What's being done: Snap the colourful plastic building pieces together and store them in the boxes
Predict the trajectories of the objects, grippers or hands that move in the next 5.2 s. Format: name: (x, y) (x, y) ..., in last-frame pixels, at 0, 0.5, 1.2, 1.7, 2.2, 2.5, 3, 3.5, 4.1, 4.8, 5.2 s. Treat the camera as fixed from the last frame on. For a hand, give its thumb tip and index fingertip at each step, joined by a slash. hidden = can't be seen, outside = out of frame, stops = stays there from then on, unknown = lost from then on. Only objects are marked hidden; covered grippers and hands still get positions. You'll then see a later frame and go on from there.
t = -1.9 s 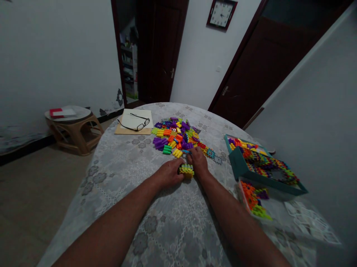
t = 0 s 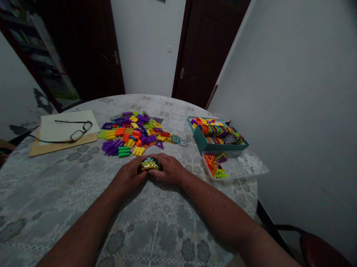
stack of yellow, green and blue gear pieces: (150, 164) (151, 163) (153, 164) (221, 129) (226, 135) (225, 133) (226, 133) (223, 135) (223, 136) (222, 139) (222, 139)
left hand: (149, 170)/(151, 157) (149, 172)/(150, 156) (149, 172)/(150, 153) (150, 172)/(152, 158) (150, 172)/(153, 162) (151, 173)/(154, 163) (150, 173)/(153, 163) (151, 172)/(153, 163) (150, 173)/(154, 165) (128, 158)/(127, 148) (125, 158)/(115, 146)
right hand: (150, 173)/(147, 157) (152, 171)/(148, 158) (153, 172)/(153, 163) (222, 130)/(225, 132) (223, 135)/(228, 132) (223, 136)/(232, 131) (226, 134)/(231, 131) (223, 135)/(230, 131) (223, 135)/(230, 131) (161, 134)/(165, 130) (165, 137)/(169, 139)

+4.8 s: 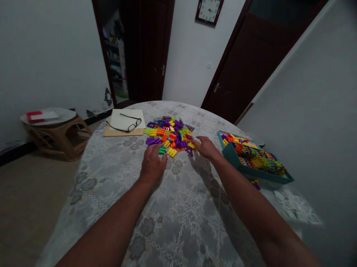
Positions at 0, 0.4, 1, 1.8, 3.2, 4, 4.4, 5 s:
orange and purple ribbed building pieces: hidden hidden (166, 143) (171, 140) (194, 176) (187, 170) stops
left hand: (166, 155)/(166, 146) (161, 154)/(157, 142) (158, 139)/(150, 132) (174, 142)/(168, 137) (190, 201)/(193, 168) (178, 167)/(182, 162) (186, 180)/(189, 163) (181, 171)/(186, 162)
right hand: (194, 141)/(197, 138) (196, 145)/(197, 148) (191, 150)/(194, 144) (191, 149)/(192, 144) (201, 170)/(201, 163) (194, 170)/(194, 162) (196, 167)/(195, 162) (197, 167)/(196, 162)

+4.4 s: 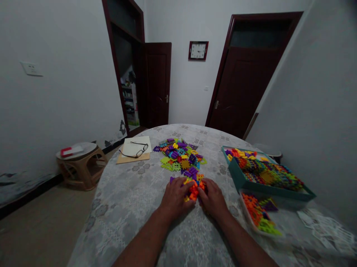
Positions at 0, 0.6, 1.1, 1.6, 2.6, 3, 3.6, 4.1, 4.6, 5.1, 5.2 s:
orange and purple ribbed building pieces: (193, 191) (194, 189) (213, 178) (195, 188) (187, 180) (193, 188) (190, 188) (180, 178) (188, 186) (177, 176) (178, 177)
left hand: (192, 202)/(194, 184) (186, 193)/(190, 182) (181, 182)/(183, 177) (193, 191)/(195, 185) (187, 183)/(186, 178) (192, 187)/(194, 184) (193, 191)/(193, 181) (188, 179)/(184, 174) (197, 190)/(192, 180) (185, 177)/(179, 171) (185, 178)/(179, 171)
right hand: (201, 187)/(200, 181) (202, 187)/(200, 182) (213, 179)/(212, 173) (201, 188)/(196, 183) (209, 186)/(208, 181) (197, 193)/(196, 185) (195, 196)/(190, 184) (196, 196)/(196, 190) (197, 191)/(192, 191) (195, 206)/(192, 200) (195, 206)/(192, 200)

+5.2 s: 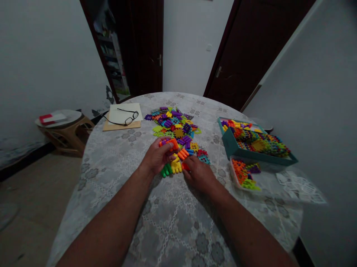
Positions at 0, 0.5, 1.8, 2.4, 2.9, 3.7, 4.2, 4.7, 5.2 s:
orange and purple ribbed building pieces: (168, 144) (178, 151) (185, 159) (186, 156) (183, 155) (228, 122) (256, 120) (253, 126) hidden
left hand: (176, 145)/(171, 139) (186, 153)/(182, 146) (195, 169)/(194, 166) (190, 160)/(188, 151) unknown
right hand: (185, 170)/(183, 165) (190, 160)/(187, 161) (192, 154)/(188, 151) (191, 158)/(186, 153) (183, 170)/(178, 158) (228, 127)/(227, 124) (252, 120)/(257, 120) unknown

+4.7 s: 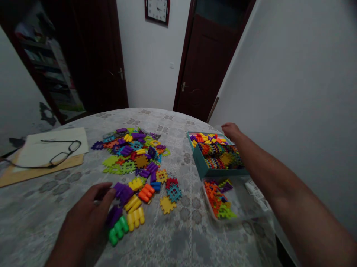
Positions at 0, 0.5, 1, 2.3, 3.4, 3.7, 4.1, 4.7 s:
yellow and orange ribbed building pieces: (147, 193) (147, 193) (149, 197) (116, 185) (140, 200) (139, 197) (120, 184) (132, 188)

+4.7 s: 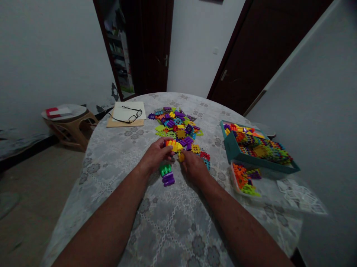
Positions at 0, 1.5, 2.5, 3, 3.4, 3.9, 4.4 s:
yellow and orange ribbed building pieces: (174, 146) (181, 160) (242, 129) (249, 130) (254, 131) hidden hidden
left hand: (174, 149)/(174, 140) (179, 163)/(180, 141) (173, 144)/(170, 142) (171, 146)/(168, 147) (170, 146)/(168, 146) (165, 147)/(168, 145) (165, 148)/(169, 146)
right hand: (183, 161)/(179, 153) (176, 166)/(177, 148) (234, 134)/(237, 124) unknown

